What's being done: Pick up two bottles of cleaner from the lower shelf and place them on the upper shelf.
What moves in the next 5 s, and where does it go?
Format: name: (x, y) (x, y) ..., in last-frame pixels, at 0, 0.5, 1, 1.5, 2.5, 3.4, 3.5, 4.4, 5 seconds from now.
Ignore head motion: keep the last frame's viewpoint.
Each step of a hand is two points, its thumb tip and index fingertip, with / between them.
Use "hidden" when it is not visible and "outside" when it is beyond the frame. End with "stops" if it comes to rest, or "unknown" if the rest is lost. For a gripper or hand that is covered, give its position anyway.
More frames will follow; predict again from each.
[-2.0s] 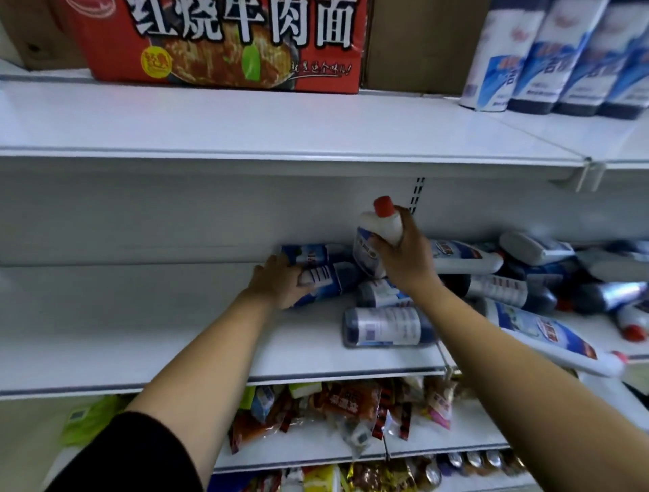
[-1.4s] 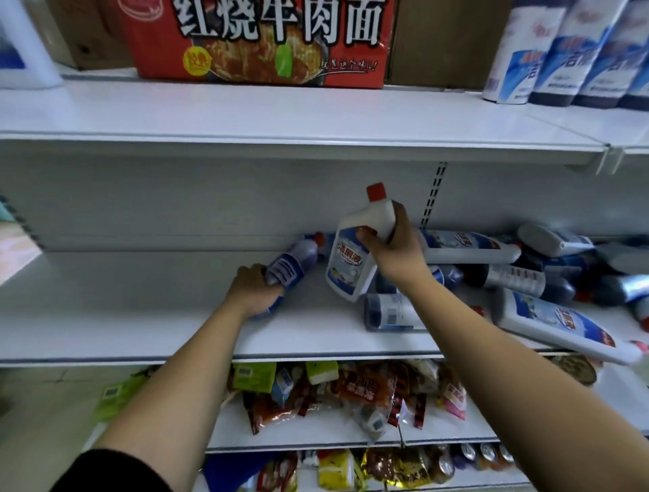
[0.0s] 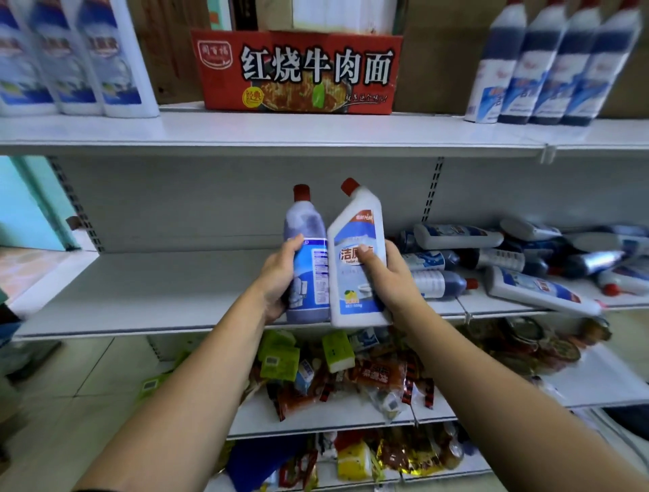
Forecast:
white angled-neck cleaner bottle: (357, 258) (384, 246) (299, 136) outside (169, 47) (162, 42) stops
purple-blue cleaner bottle with cartoon label: (305, 258) (345, 342) hidden outside outside outside (192, 6) outside outside
left hand: (306, 239)/(320, 256) (327, 235)/(324, 227) (228, 123)/(210, 122) outside (66, 14)/(59, 12) outside/(199, 12) (275, 13)/(257, 15) outside outside
right hand: (357, 248)/(362, 248) (371, 253)/(386, 232) (277, 160)/(297, 117) (94, 2)/outside (150, 66)/(182, 51) (281, 124)/(284, 127) (328, 128)/(328, 131) outside outside

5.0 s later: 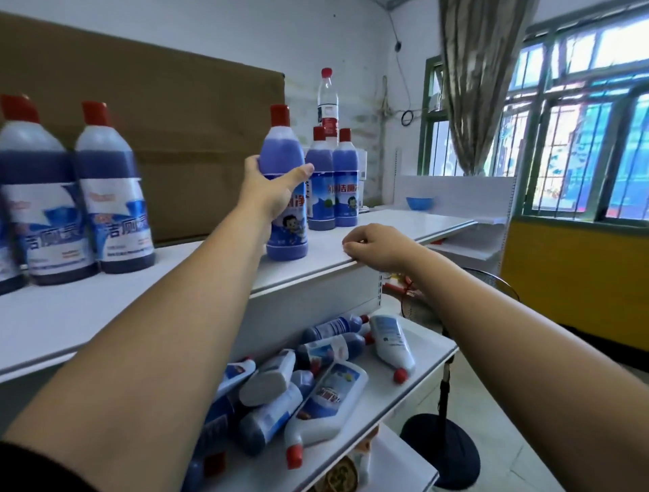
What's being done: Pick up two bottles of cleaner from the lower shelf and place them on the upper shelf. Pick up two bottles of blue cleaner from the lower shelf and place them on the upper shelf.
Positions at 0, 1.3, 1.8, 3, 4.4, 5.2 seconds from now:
purple-blue cleaner bottle with cartoon label: (284, 187) (382, 177) (380, 178) (369, 185) stops
left hand: (311, 165)/(276, 160) (398, 170)/(374, 149) (390, 173)/(371, 149) outside outside outside
right hand: (344, 245)/(341, 247) (400, 218)/(392, 222) (399, 218)/(392, 221) (132, 369)/(130, 329) outside outside

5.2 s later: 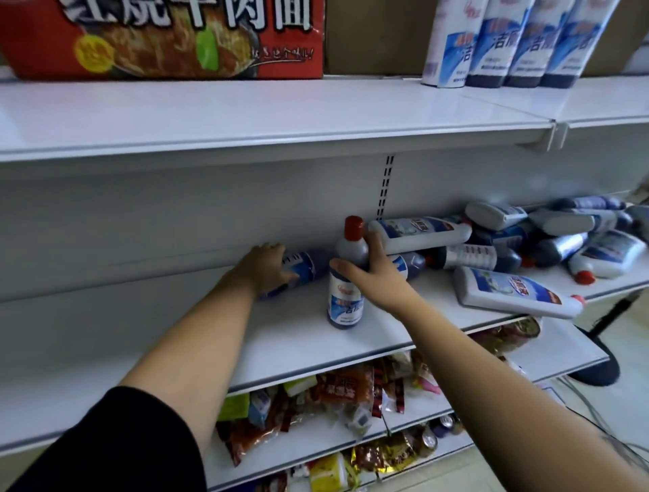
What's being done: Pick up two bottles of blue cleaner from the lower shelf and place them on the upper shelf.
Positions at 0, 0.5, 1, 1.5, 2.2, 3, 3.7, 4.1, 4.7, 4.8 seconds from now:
purple-blue cleaner bottle with cartoon label: (299, 270) (285, 289) (330, 321) (414, 363) hidden hidden outside outside outside outside
dark blue cleaner bottle with white label: (348, 276) (348, 277) (402, 318) (603, 416) hidden hidden hidden outside outside outside
left hand: (296, 277)/(280, 257) (300, 302)/(269, 294) (335, 313)/(338, 323) (444, 357)/(425, 341) unknown
right hand: (335, 264)/(351, 238) (335, 290)/(353, 263) (378, 296)/(389, 290) (505, 333)/(493, 324) unknown

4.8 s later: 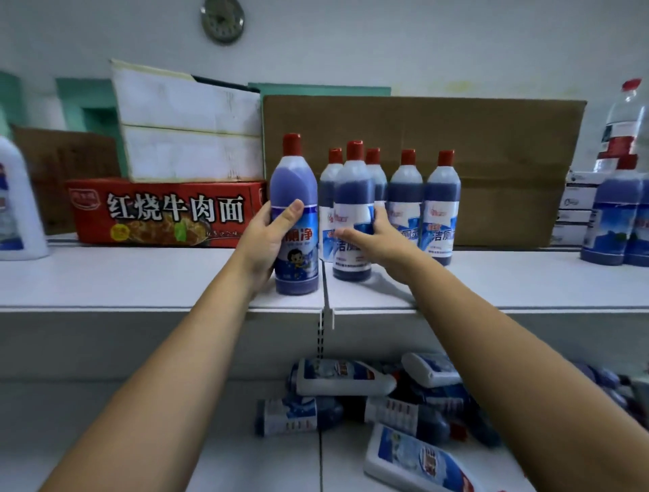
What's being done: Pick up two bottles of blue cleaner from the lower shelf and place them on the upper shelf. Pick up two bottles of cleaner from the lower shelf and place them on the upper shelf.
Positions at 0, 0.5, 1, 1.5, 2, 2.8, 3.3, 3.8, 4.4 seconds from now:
purple-blue cleaner bottle with cartoon label: (295, 217) (296, 218) (403, 218) (589, 219) outside outside outside outside outside
dark blue cleaner bottle with white label: (353, 214) (336, 211) (334, 216) stops
left hand: (304, 204)/(307, 202) (306, 202)/(308, 198) (438, 199)/(412, 182) (646, 202)/(600, 194) outside outside outside outside/(634, 268) (472, 312)/(454, 299)
right hand: (335, 232)/(355, 213) (318, 228)/(345, 219) (422, 281)/(420, 283) (642, 279)/(624, 280) outside outside outside outside (574, 317)/(552, 304)

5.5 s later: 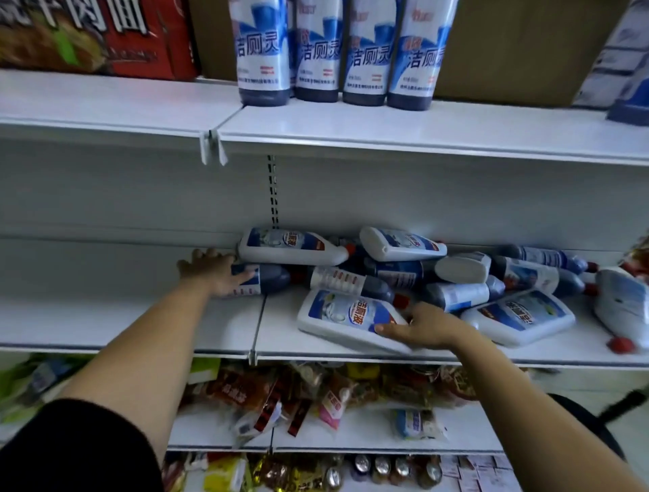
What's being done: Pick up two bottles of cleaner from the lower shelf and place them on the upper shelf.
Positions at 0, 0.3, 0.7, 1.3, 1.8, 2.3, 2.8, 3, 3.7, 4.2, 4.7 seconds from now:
dark blue cleaner bottle with white label: (251, 280) (245, 294) (213, 280) (231, 300) (277, 348) (361, 138) outside outside (330, 4) outside (322, 1)
white angled-neck cleaner bottle: (355, 319) (346, 291) (310, 276) (302, 309) (389, 342) (571, 149) outside outside outside stops
left hand: (255, 270)/(233, 261) (258, 298)/(237, 279) (223, 278)/(214, 279) (227, 282)/(243, 301) (301, 324)/(297, 308) (440, 64)/(376, 99) outside outside outside outside (295, 109)/(287, 120)
right hand: (375, 327)/(398, 331) (359, 270)/(389, 236) (289, 259)/(319, 251) (281, 309)/(301, 298) (356, 360)/(396, 325) (555, 134)/(570, 100) outside outside outside outside (460, 34)/(496, 8)

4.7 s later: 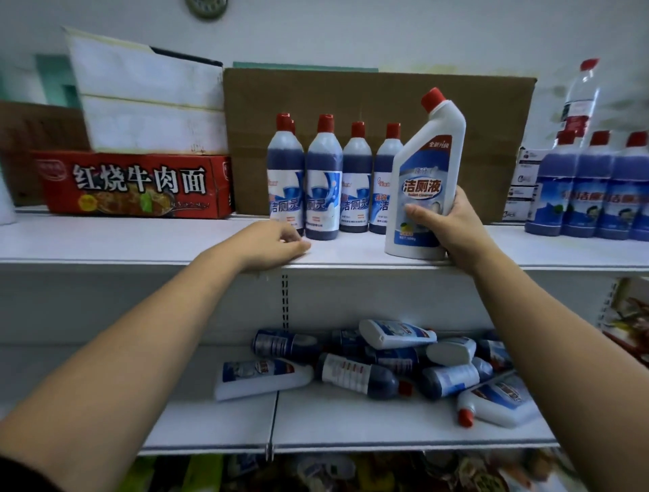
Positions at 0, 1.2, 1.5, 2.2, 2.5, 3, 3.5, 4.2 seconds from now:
white angled-neck cleaner bottle: (425, 181) (54, 170) outside outside outside outside stops
left hand: (310, 244)/(303, 248) outside outside outside outside outside outside outside
right hand: (404, 206)/(423, 187) (57, 209)/(103, 181) outside outside outside outside outside outside/(30, 264)

